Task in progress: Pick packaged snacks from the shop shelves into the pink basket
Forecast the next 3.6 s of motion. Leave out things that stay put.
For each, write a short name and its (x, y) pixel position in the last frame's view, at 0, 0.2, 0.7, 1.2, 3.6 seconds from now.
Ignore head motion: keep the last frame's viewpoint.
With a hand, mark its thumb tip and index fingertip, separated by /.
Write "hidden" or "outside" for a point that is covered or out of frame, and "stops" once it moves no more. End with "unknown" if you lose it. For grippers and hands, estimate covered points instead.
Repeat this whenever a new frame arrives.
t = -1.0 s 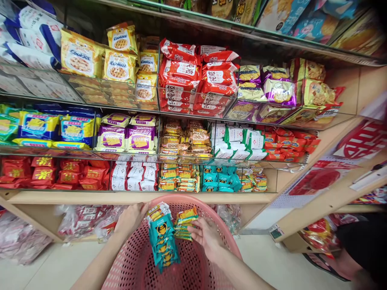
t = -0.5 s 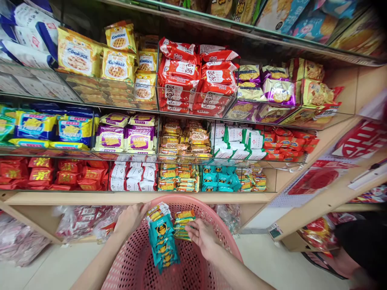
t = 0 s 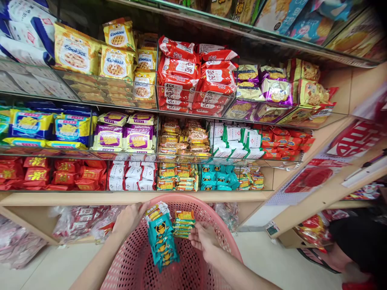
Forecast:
pink plastic basket: (172, 253) (173, 253) (172, 254) (172, 255) (170, 245)
right hand: (195, 223)/(197, 224) (196, 225)/(197, 227) (196, 227)/(196, 232) (182, 257)/(175, 253) (165, 191)/(164, 186)

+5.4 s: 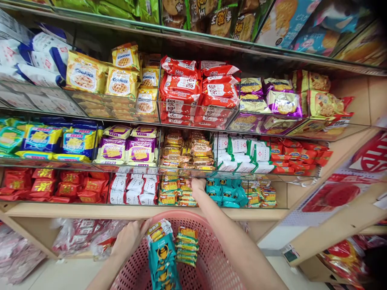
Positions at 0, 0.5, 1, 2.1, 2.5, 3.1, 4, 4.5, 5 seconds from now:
pink plastic basket: hidden (175, 259) (175, 261) (175, 277) (175, 278) (175, 279) (175, 277) (179, 271) (178, 260)
small yellow-green snack packet: hidden hidden (191, 184) (192, 228) (188, 231) stops
right hand: (191, 179)/(189, 174) (191, 179)/(191, 179) (192, 179)/(193, 180) (206, 228)/(205, 234) (197, 229)/(201, 235) (194, 229)/(198, 233) (198, 240)/(198, 236) (208, 234)/(205, 231) (223, 226)/(223, 224)

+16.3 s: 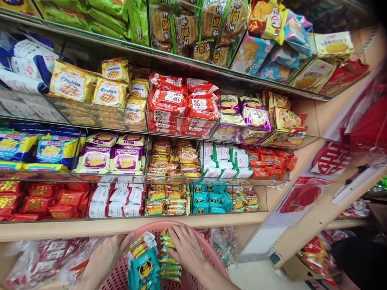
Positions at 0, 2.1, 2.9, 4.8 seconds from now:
pink plastic basket: (164, 264) (158, 281) outside outside
left hand: (128, 240)/(128, 237) (128, 238)/(126, 238) (135, 235)/(130, 240) (111, 248)/(105, 257)
right hand: (167, 249)/(168, 229) (170, 249)/(170, 227) (176, 258)/(176, 232) (175, 236)/(175, 232)

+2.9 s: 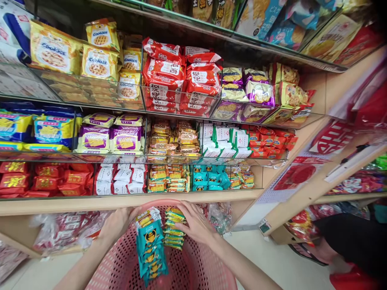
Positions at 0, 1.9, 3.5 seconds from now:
pink plastic basket: (162, 254) (147, 253) (161, 225)
left hand: (139, 209)/(135, 214) (118, 219)/(114, 227) unknown
right hand: (177, 226)/(176, 206) (176, 209)/(176, 207) (187, 206)/(184, 209)

